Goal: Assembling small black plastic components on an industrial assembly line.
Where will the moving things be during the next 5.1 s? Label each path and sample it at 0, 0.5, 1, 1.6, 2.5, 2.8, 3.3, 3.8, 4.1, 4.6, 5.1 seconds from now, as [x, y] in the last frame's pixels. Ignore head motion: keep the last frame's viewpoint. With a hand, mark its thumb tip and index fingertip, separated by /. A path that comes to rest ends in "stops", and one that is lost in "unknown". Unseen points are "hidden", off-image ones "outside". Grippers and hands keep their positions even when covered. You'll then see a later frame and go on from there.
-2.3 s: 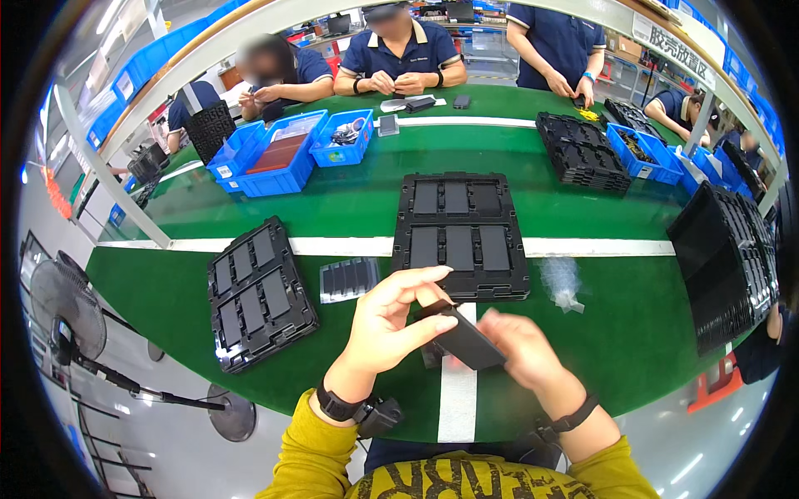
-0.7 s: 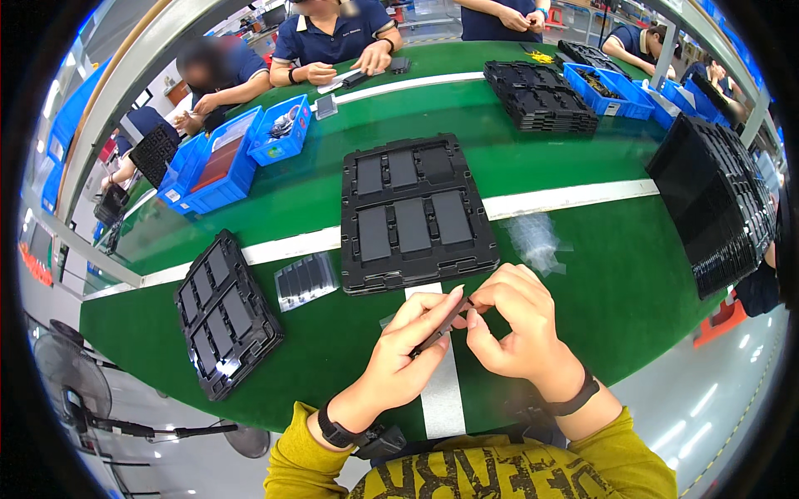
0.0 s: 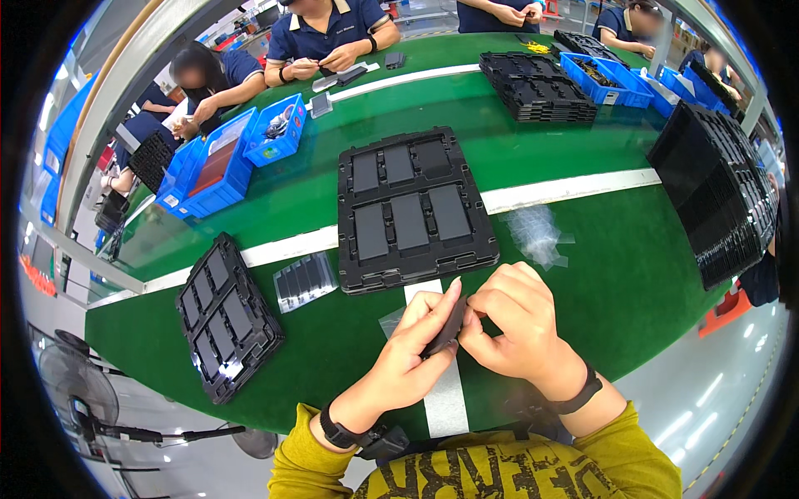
flat black battery: [447, 327] [440, 313] [439, 294] [444, 320] [443, 309] [443, 297] [444, 297] [447, 309] [447, 316] [449, 331] [430, 323]
left hand: [449, 347]/[467, 281] [438, 331]/[442, 266] [442, 329]/[406, 256] [445, 325]/[439, 298] [437, 308]/[438, 274] [436, 313]/[423, 262] [445, 314]/[414, 259] [445, 328]/[437, 273] [447, 336]/[434, 274] [444, 343]/[447, 280] [450, 360]/[422, 267]
right hand: [469, 311]/[482, 312] [463, 314]/[465, 310] [455, 298]/[467, 298] [475, 296]/[478, 293] [457, 323]/[463, 319] [461, 328]/[471, 319] [476, 314]/[480, 313] [468, 328]/[472, 328] [471, 337]/[476, 336] [466, 317]/[474, 320] [442, 332]/[439, 324]

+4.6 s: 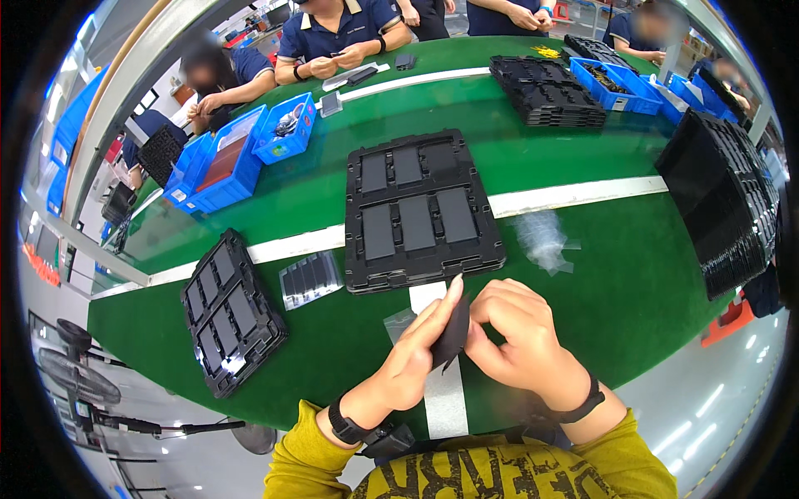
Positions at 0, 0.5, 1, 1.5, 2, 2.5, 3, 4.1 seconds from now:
flat black battery: [452, 333] [434, 328] [427, 327] [427, 336] [437, 331] [443, 327] [411, 359] [436, 334]
left hand: [447, 345]/[452, 282] [453, 362]/[428, 269] [433, 325]/[447, 280] [428, 324]/[428, 282] [433, 315]/[431, 287] [375, 299]/[379, 287] [421, 313]/[448, 317] [425, 313]/[427, 292]
right hand: [470, 320]/[477, 323] [446, 333]/[442, 325] [443, 319]/[446, 324] [446, 325]/[447, 323] [446, 320]/[446, 317] [459, 309]/[454, 308] [438, 343]/[439, 336] [456, 316]/[455, 313]

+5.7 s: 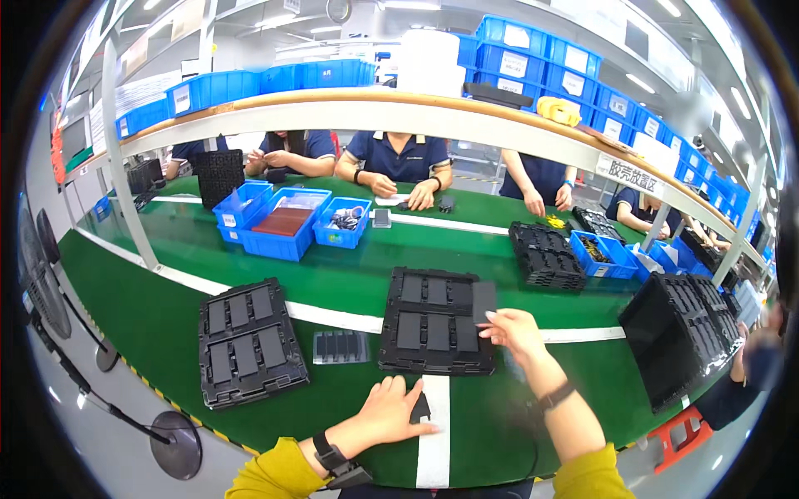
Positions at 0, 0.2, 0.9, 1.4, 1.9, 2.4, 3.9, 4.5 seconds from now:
flat black battery: [484, 302] [477, 293] [471, 291] stops
small clear sheet with black adhesive strips: [421, 408] [426, 408] [429, 404] [434, 393] [440, 404] [439, 398] [435, 415] [431, 413]
clear backing film strip: hidden hidden hidden [450, 393] [450, 407] [451, 398] [523, 359] hidden
left hand: [435, 429]/[421, 381] [439, 425]/[427, 383] [440, 418]/[434, 386] [445, 414]/[435, 361] [434, 408]/[434, 373] [430, 400]/[427, 396] [426, 415]/[411, 416] [427, 397]/[416, 400]
right hand: [490, 313]/[487, 319] [479, 298]/[480, 305] [479, 298]/[482, 297] [449, 390]/[456, 384] [449, 396]/[466, 391] [455, 391]/[472, 386] [526, 354]/[532, 353] [492, 329]/[499, 333]

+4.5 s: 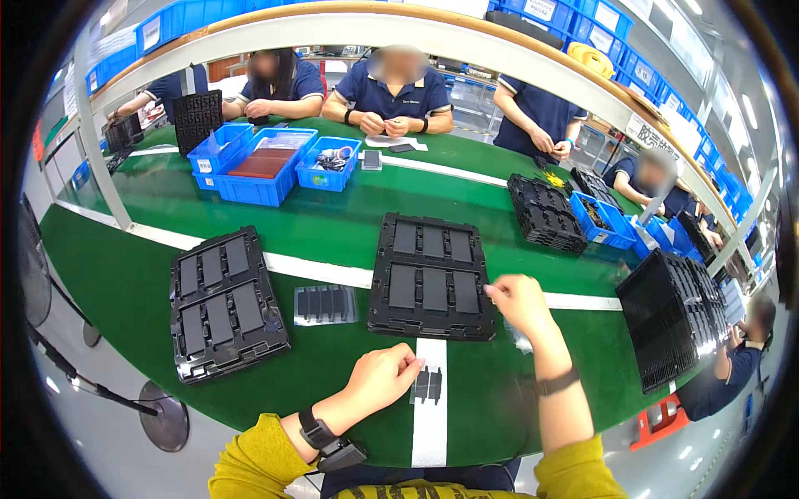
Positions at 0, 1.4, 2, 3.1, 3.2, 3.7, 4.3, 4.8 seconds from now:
flat black battery: [433, 242] [450, 320] [461, 350] [463, 360] [461, 362] [463, 362] [460, 364] [458, 368]
left hand: [421, 364]/[409, 368] [436, 304]/[438, 299] [452, 344]/[448, 316] [444, 336]/[451, 332] [444, 339]/[452, 336] [445, 343]/[450, 338] [448, 340]/[450, 342] [454, 362]/[471, 333]
right hand: [492, 289]/[498, 294] [454, 366]/[442, 343] [465, 345]/[483, 318] [467, 354]/[469, 336] [466, 357]/[468, 337] [467, 356]/[470, 334] [464, 357]/[472, 331] [465, 359]/[487, 329]

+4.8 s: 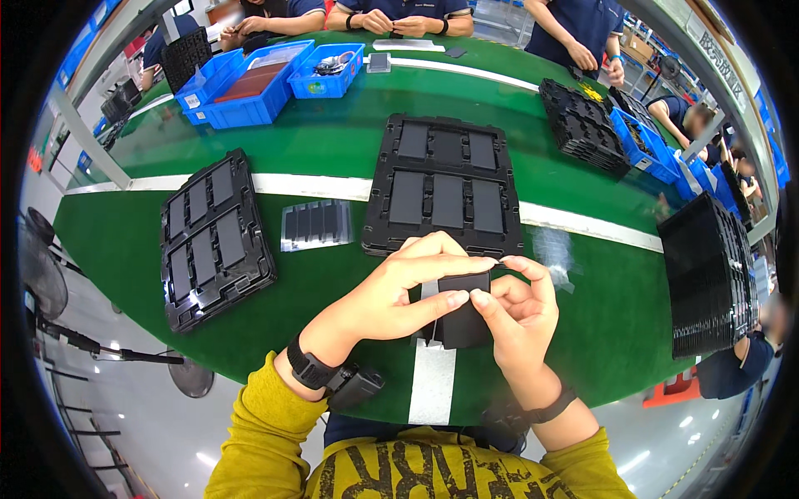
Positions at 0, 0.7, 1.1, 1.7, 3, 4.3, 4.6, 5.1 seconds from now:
flat black battery: [464, 308] [466, 315] [458, 317] [472, 287] [457, 312] [434, 319] [472, 309] [488, 296]
small clear sheet with black adhesive strips: [429, 327] [429, 327] [429, 327] [429, 327] [429, 327] [429, 327] [429, 327] [435, 311]
left hand: [461, 299]/[485, 262] [446, 284]/[485, 268] [430, 280]/[478, 266] [462, 279]/[462, 218] [412, 285]/[443, 254] [410, 284]/[452, 277] [425, 293]/[454, 270] [433, 339]/[441, 293]
right hand: [477, 295]/[508, 256] [479, 297]/[508, 260] [474, 301]/[502, 272] [492, 294]/[496, 255] [493, 316]/[442, 306] unknown

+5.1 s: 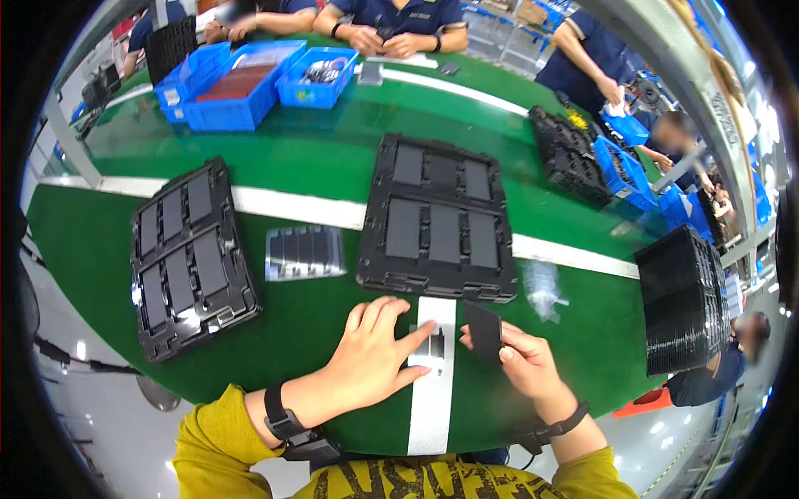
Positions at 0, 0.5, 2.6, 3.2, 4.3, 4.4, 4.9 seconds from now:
flat black battery: [483, 333] [472, 361] [468, 364] [467, 360] [498, 347] [499, 347] [557, 323]
small clear sheet with black adhesive strips: [428, 347] [422, 360] hidden [427, 359] [435, 334] [427, 330] [441, 388]
right hand: [501, 353]/[482, 331] [490, 376]/[471, 360] [484, 379]/[471, 361] [485, 380]/[469, 358] [512, 366]/[506, 345] [513, 366]/[507, 345] [581, 348]/[529, 329]

